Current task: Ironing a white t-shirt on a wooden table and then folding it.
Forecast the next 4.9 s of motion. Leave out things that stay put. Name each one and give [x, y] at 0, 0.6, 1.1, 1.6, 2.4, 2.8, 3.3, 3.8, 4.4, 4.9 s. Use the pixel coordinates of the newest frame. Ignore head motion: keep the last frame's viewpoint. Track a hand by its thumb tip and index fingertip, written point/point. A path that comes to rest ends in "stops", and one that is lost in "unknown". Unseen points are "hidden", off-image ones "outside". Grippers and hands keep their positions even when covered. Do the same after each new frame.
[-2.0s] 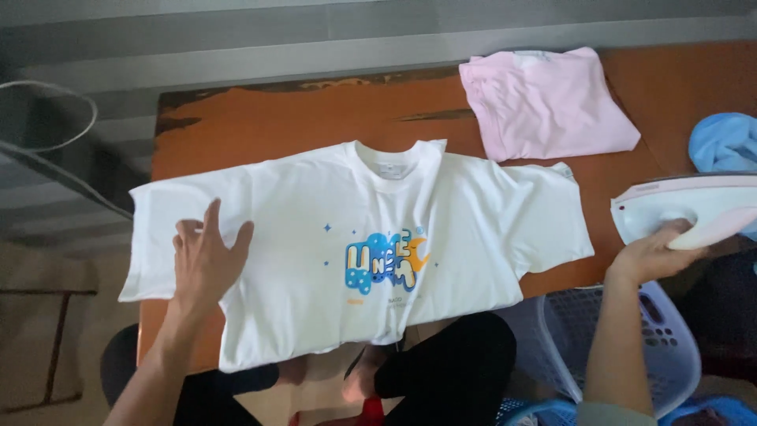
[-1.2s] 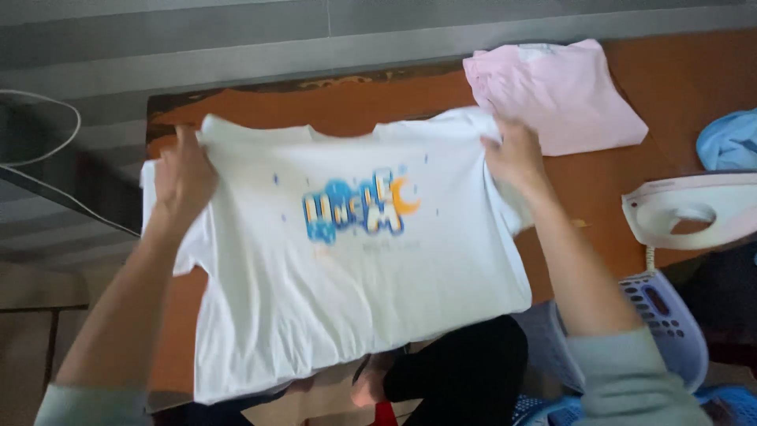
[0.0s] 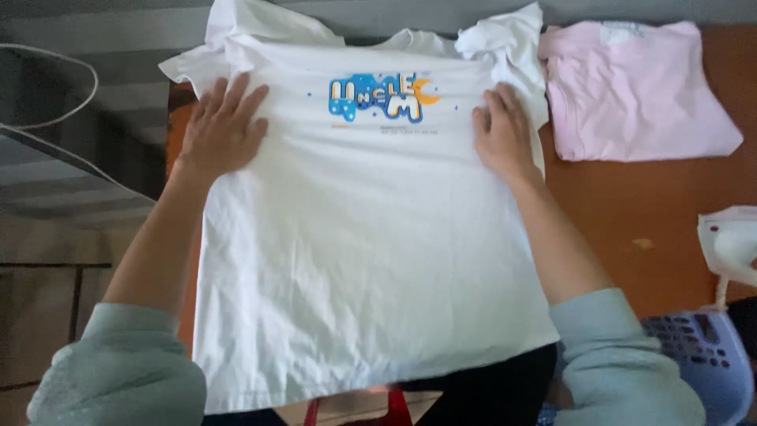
white printed t-shirt: [369, 207] [375, 213] [375, 193] [375, 204] [375, 204] [383, 211] [382, 206] [382, 214] [379, 224] [376, 226]
left hand: [264, 121]/[264, 87] [314, 177]/[296, 126] [311, 105]/[295, 70] [327, 201]/[316, 156] [204, 351]/[186, 325] [220, 412]/[206, 383] [144, 394]/[155, 378] [174, 389]/[162, 387] [151, 416]/[165, 392] outside/[170, 401]
right hand: [479, 109]/[490, 91] [486, 150]/[490, 142] [455, 96]/[468, 67] [413, 173]/[429, 135] [715, 306]/outside [511, 372]/[516, 339] [613, 325]/[597, 307] [576, 342]/[574, 318] [571, 349]/[579, 329] [561, 371]/[570, 334]

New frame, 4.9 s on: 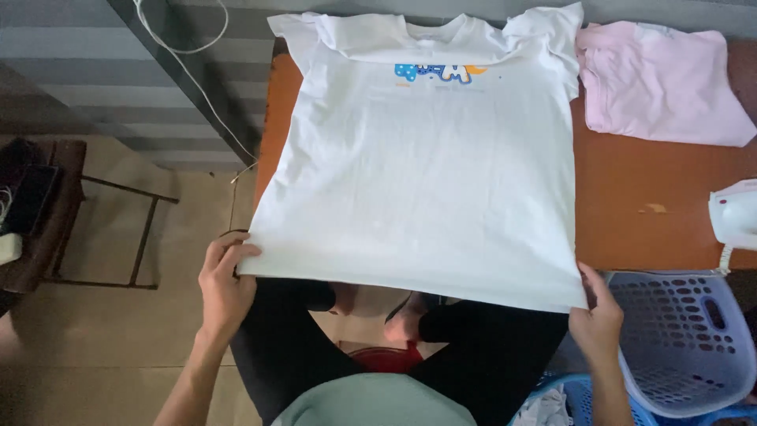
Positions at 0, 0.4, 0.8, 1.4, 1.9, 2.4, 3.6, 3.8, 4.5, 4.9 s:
white printed t-shirt: [426, 154] [418, 160] [416, 154] [412, 151] [420, 151] [410, 150] stops
left hand: [237, 274]/[255, 253] [248, 165]/[254, 139] [330, 79]/[307, 85] [305, 76]/[293, 44] [370, 56]/[373, 39] [385, 92]/[387, 62] [329, 215]/[318, 172] [327, 215]/[319, 167] [331, 197]/[318, 146] [336, 128]/[337, 98]
right hand: [569, 291]/[581, 263] [594, 189]/[603, 199] [534, 103]/[560, 114] [553, 105]/[569, 99] [515, 76]/[522, 65] [488, 89]/[497, 70] [445, 119]/[448, 105] [416, 88]/[417, 75] [411, 87]/[420, 64] [488, 188]/[505, 163]

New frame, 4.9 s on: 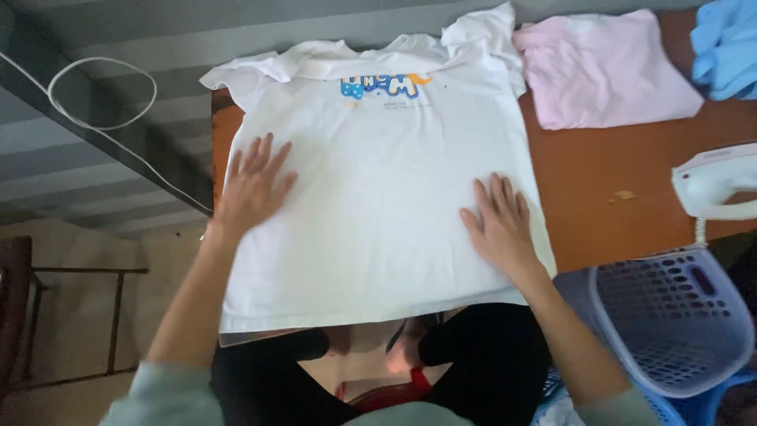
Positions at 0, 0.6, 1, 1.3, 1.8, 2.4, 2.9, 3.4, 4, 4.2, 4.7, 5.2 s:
white and pink iron: [721, 183] [721, 183] [747, 162] [561, 172] [362, 221] [375, 151] [417, 143] [477, 228] [475, 171] [494, 138] [561, 166] [393, 219]
left hand: [293, 178]/[289, 147] [301, 256]/[284, 212] [319, 275]/[289, 230] [356, 269]/[307, 239] [371, 294]/[297, 263] [370, 292]/[300, 252] [369, 294]/[300, 254] [388, 287]/[323, 248] [443, 293]/[411, 246] [443, 290]/[415, 245] [444, 290]/[414, 245] [332, 287]/[293, 264]
right hand: [461, 212]/[473, 182] [735, 212]/[756, 211] [746, 166]/outside [559, 139]/[574, 150] [314, 199]/[355, 209] [340, 111]/[376, 131] [394, 98]/[422, 120] [448, 206]/[476, 215] [449, 126]/[482, 143] [485, 89]/[503, 113] [549, 113]/[575, 132] [348, 200]/[394, 192]

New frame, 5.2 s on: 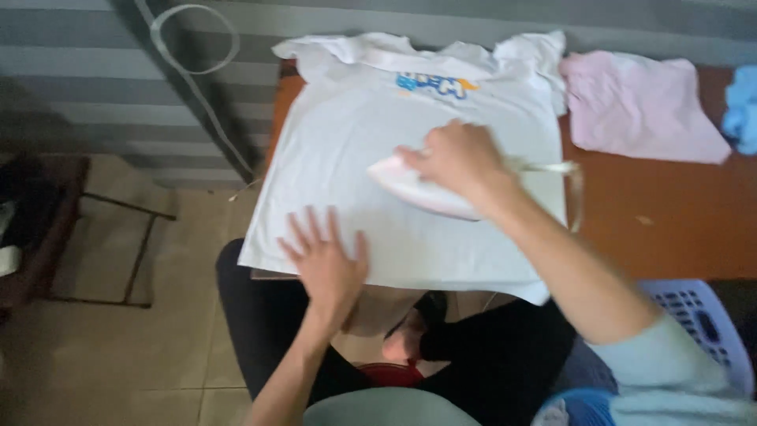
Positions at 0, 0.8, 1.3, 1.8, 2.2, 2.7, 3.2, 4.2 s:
white and pink iron: [432, 186] [381, 124] [446, 112] [473, 207] [518, 252] [508, 157] [535, 126] [747, 294]
left hand: [364, 240]/[333, 212] [318, 238]/[268, 214] [316, 238]/[261, 217] [320, 245]/[264, 224] [322, 246]/[267, 224] [312, 244]/[267, 221] [314, 242]/[266, 220] outside/[635, 407]
right hand: [400, 154]/[438, 160] [352, 82]/[385, 99] [433, 66]/[456, 92] [452, 173]/[485, 199] [496, 219]/[537, 247] [498, 113]/[521, 135] [539, 76]/[551, 101] [680, 198]/[677, 277]

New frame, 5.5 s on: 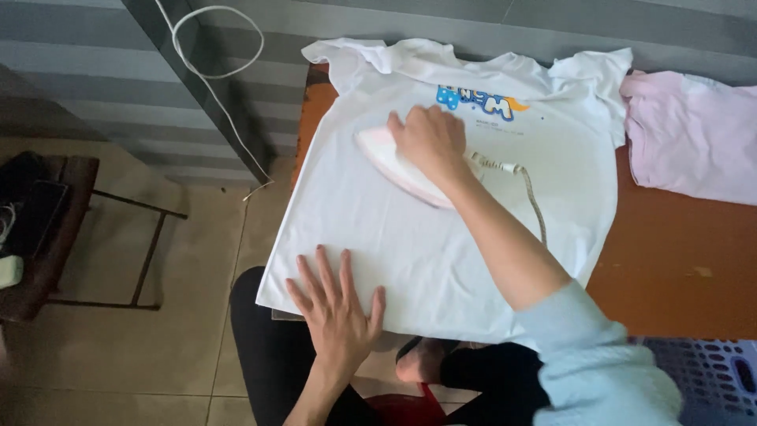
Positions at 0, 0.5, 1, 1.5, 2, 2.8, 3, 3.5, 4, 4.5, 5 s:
white printed t-shirt: [450, 195] [450, 195] [450, 195] [450, 195] [450, 195] [435, 191] [445, 201] [450, 206] [450, 203] [452, 192] [464, 189]
white and pink iron: [408, 163] [442, 272] [634, 255] outside outside stops
left hand: [381, 289]/[346, 251] [387, 293]/[342, 266] [388, 296]/[346, 264] [383, 292]/[349, 260] [386, 293]/[350, 260] [253, 245]/[242, 259] [265, 255]/[252, 273] [318, 241]/[309, 228] [397, 114]/[397, 98] [396, 87]/[399, 69] [400, 108]/[406, 93]
right hand: [395, 116]/[417, 133] [426, 241]/[457, 269] [650, 201]/[659, 231] outside outside [615, 340]/[604, 340] [643, 339]/[634, 340] [615, 285]/[630, 280] [560, 144]/[556, 143] [571, 118]/[573, 101] [603, 162]/[622, 143]

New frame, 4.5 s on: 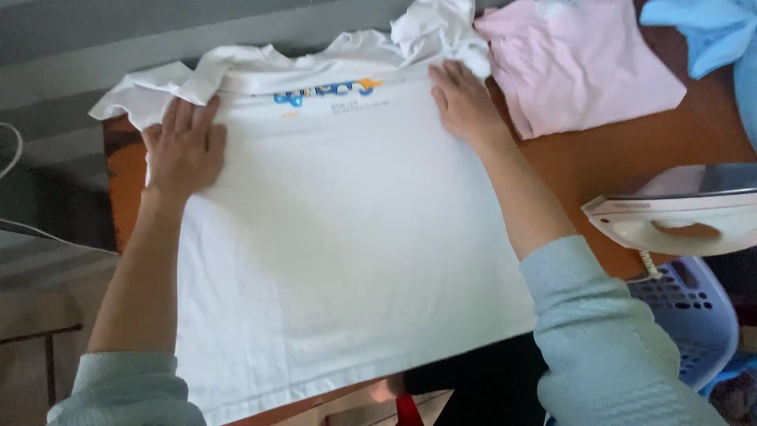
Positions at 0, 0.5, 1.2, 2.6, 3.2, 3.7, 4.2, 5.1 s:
white and pink iron: [674, 215] [674, 215] [690, 190] [382, 353] [560, 330] [422, 380] [318, 315] [454, 342]
left hand: [216, 125]/[218, 98] [222, 155]/[222, 134] [227, 402]/[209, 357] [207, 421]/[201, 366] [206, 419]/[202, 364] [227, 410]/[190, 361] [224, 411]/[190, 358] [251, 344]/[230, 301]
right hand: [436, 89]/[432, 68] [472, 140]/[485, 113] [676, 235]/[691, 236] [386, 345]/[371, 291] [574, 323]/[579, 268] [426, 381]/[421, 341] [315, 302]/[301, 249] [464, 330]/[460, 272]

